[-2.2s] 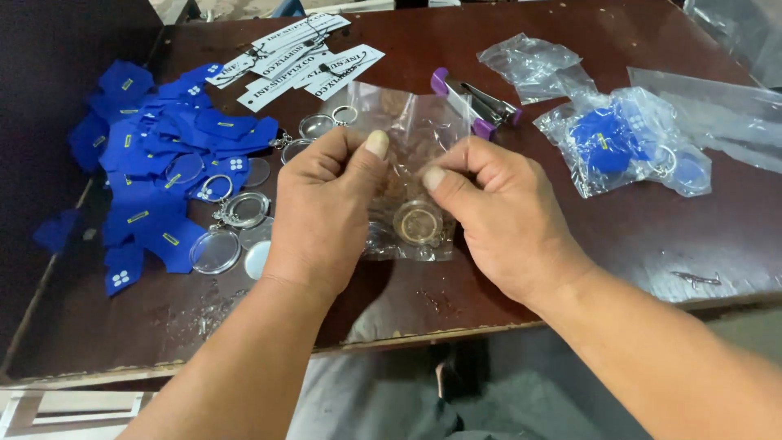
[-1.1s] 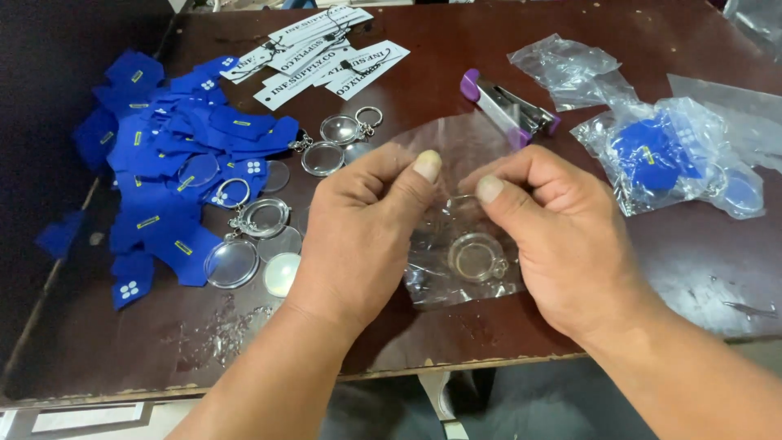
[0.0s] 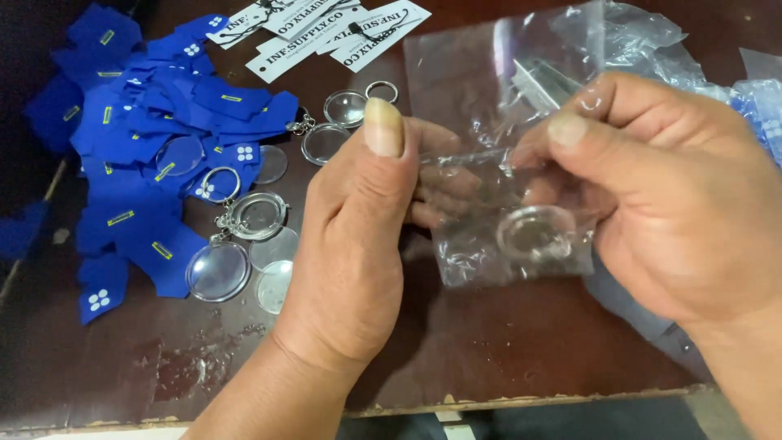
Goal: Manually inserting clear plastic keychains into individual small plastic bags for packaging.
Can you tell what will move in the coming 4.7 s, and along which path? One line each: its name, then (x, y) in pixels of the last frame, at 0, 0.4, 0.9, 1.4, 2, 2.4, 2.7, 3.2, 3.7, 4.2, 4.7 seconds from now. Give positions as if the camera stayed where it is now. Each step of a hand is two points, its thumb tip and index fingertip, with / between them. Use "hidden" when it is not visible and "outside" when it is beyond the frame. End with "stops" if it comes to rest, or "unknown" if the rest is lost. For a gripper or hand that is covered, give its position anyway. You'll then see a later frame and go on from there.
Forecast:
clear plastic bag with keychain: (507, 149) (488, 180) (482, 205) (483, 215) (485, 227) (484, 224) (484, 225) (493, 250) (494, 253) (503, 273) (522, 279)
left hand: (378, 119)/(464, 152) (429, 130)/(449, 195) (449, 147)/(456, 184) (454, 157)/(459, 183) (446, 158)/(457, 195) (448, 157)/(460, 188) (452, 158)/(464, 189) (473, 179)/(473, 210) (479, 182)/(479, 211) (509, 192)/(460, 233) (500, 211)/(499, 221)
right hand: (555, 127)/(556, 150) (519, 149)/(520, 162) (549, 164)/(560, 112) (515, 194)/(558, 86) (577, 175)/(584, 78) (593, 173)/(583, 77) (583, 180)/(574, 84) (551, 187)/(538, 107) (557, 184)/(544, 112) (508, 50)/(486, 25) (414, 134)/(382, 144)

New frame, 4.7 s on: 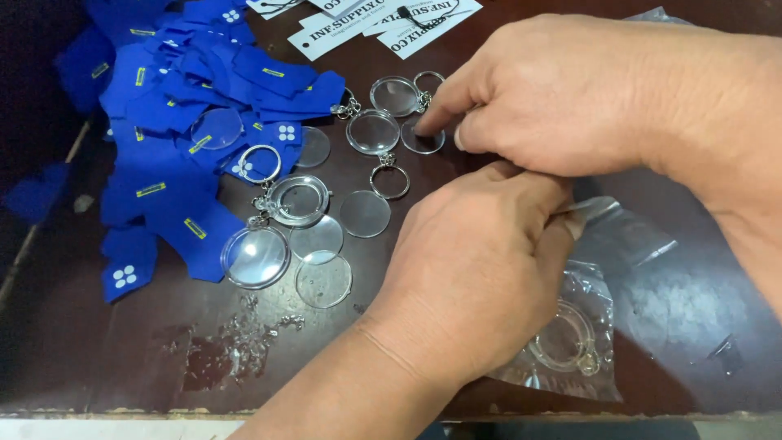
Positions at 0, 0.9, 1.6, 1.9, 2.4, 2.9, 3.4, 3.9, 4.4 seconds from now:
clear plastic bag with keychain: (579, 293) (573, 287) (552, 267) (551, 255) (545, 244) (541, 246) (541, 240) stops
clear round plastic disc: (423, 134) (458, 139) (678, 127) (652, 167) (658, 167) (648, 168) (640, 170) stops
left hand: (564, 221)/(555, 231) (567, 214)/(533, 239) (535, 192)/(543, 217) (530, 179)/(539, 197) (531, 171)/(544, 177) (526, 172)/(534, 202) (523, 169)/(539, 176) (514, 175)/(518, 205) (513, 167)/(515, 200)
right hand: (472, 132)/(428, 139) (478, 147)/(452, 123) (651, 126)/(652, 132) (654, 145)/(622, 159) (663, 147)/(639, 162) (655, 148)/(638, 161) (642, 150)/(620, 162) (639, 151)/(617, 168) (634, 156)/(612, 167)

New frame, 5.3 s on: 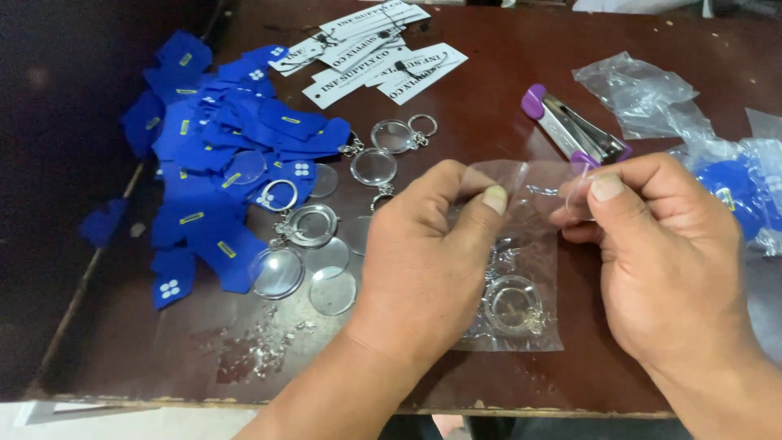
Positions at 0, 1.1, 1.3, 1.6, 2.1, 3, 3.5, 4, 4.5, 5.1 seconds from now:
clear plastic bag with keychain: (511, 257) (500, 238) (498, 227) (494, 236) (514, 242) (521, 242) (514, 244) (518, 261) (526, 254) (503, 254)
clear round plastic disc: (591, 196) (603, 203) (581, 191) (553, 194) (571, 191) (571, 190) (578, 188) (549, 209) (550, 209) (577, 183)
left hand: (491, 199)/(498, 218) (480, 189)/(488, 205) (470, 180)/(481, 194) (477, 186)/(487, 194) (491, 198)/(503, 208) (494, 202)/(505, 213) (486, 191)/(499, 183) (493, 201)/(499, 198) (488, 192)/(495, 211) (483, 177)/(486, 208)
right hand: (596, 183)/(581, 191) (617, 192)/(597, 195) (596, 182)/(586, 177) (557, 181)/(549, 175) (565, 186)/(560, 172) (566, 189)/(558, 173) (579, 181)/(566, 175) (537, 208)/(525, 216) (545, 201)/(531, 198) (580, 176)/(565, 170)

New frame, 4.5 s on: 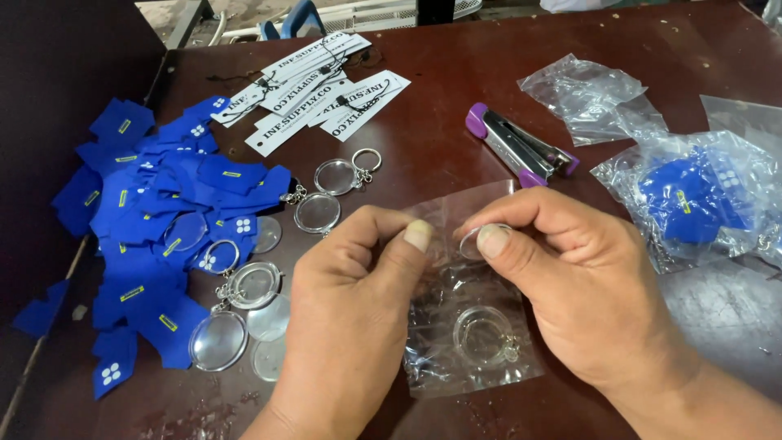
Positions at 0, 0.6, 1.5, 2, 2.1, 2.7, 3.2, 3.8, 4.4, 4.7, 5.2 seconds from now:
clear plastic bag with keychain: (467, 293) (438, 299) (449, 304) (447, 307) (451, 310) (456, 313) (460, 317) (463, 316) (468, 318) (465, 316) (466, 310)
clear round plastic disc: (486, 242) (514, 210) (514, 215) (517, 208) (514, 210) (523, 195) (455, 196) (470, 213) (492, 154) (467, 200) (467, 210)
left hand: (422, 232)/(430, 252) (409, 220)/(416, 252) (414, 233)/(428, 228) (415, 231)/(427, 252) (421, 229)/(429, 252) (428, 240)/(437, 256) (428, 230)/(441, 258) (436, 242)/(445, 257) (436, 244)/(438, 265) (435, 239)/(441, 260) (433, 235)/(432, 259)
right hand: (480, 234)/(467, 233) (515, 202)/(500, 197) (511, 204)/(502, 197) (512, 204)/(507, 193) (507, 206)/(502, 194) (522, 200)/(520, 179) (461, 183)/(451, 175) (471, 201)/(462, 203) (503, 157)/(502, 153) (473, 188)/(471, 186) (475, 193)/(468, 181)

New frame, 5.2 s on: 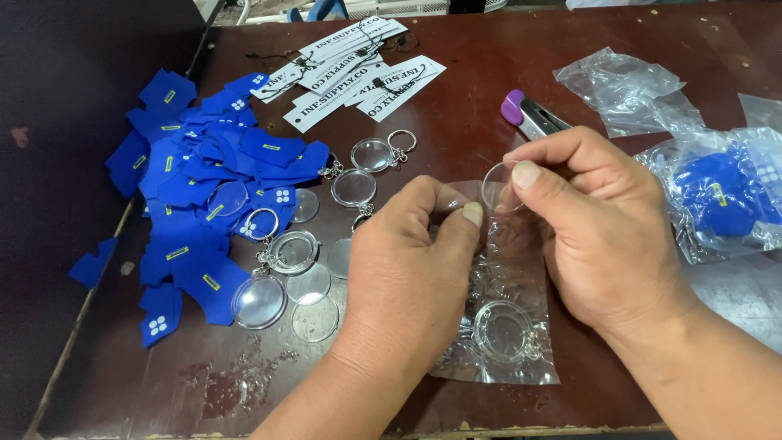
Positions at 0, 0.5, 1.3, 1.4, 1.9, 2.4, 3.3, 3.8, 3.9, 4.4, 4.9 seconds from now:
clear plastic bag with keychain: (501, 284) (503, 208) (495, 238) (496, 239) (493, 245) (492, 241) (495, 251) (497, 253) (496, 254) (495, 256) (497, 268)
clear round plastic disc: (506, 188) (517, 120) (531, 152) (538, 148) (514, 167) (524, 156) (505, 177) (525, 159) (525, 159) (497, 177) (500, 204)
left hand: (471, 210)/(470, 233) (492, 141)/(482, 172) (463, 182)/(462, 199) (466, 183)/(462, 201) (477, 197)/(466, 195) (471, 202)/(463, 193) (474, 195)/(475, 198) (478, 198)/(470, 209) (478, 199)/(471, 207) (483, 200)/(485, 183) (495, 209)/(503, 205)
right hand: (515, 171)/(509, 160) (529, 114)/(536, 97) (536, 149)/(548, 147) (548, 143)/(561, 145) (516, 157)/(526, 155) (524, 151)/(532, 146) (511, 168)/(513, 164) (539, 143)/(541, 148) (540, 140)/(541, 143) (508, 169)/(501, 159) (530, 206)/(519, 199)

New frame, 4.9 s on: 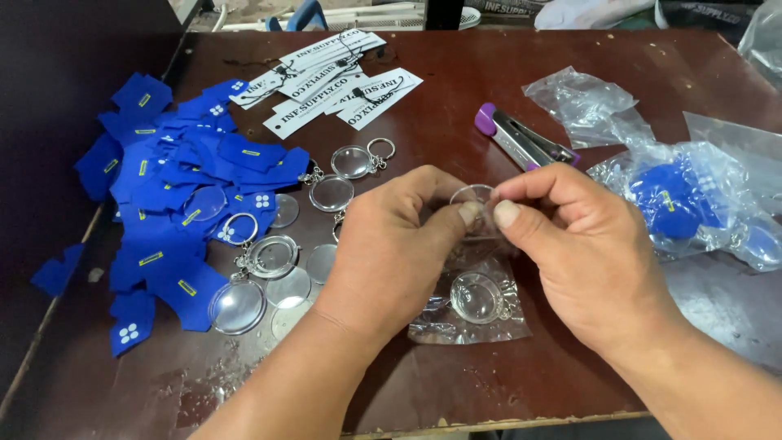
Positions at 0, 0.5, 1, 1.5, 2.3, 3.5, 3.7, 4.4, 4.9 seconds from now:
clear round plastic disc: (474, 208) (463, 199) (461, 198) (458, 198) (470, 206) (507, 182) (519, 169) (492, 186) (496, 185)
left hand: (469, 212)/(477, 209) (454, 204)/(463, 209) (456, 202)/(456, 214) (450, 204)/(453, 215) (460, 212)/(466, 210) (452, 212)/(451, 215) (447, 214)/(449, 219) (453, 214)/(461, 221) (457, 211)/(459, 221)
right hand: (501, 210)/(492, 204) outside/(774, 189) (473, 206)/(508, 208) (628, 193)/(598, 184) (482, 200)/(480, 202) (517, 177)/(518, 168) (530, 168)/(534, 163) (505, 187)/(498, 186) (509, 185)/(496, 182)

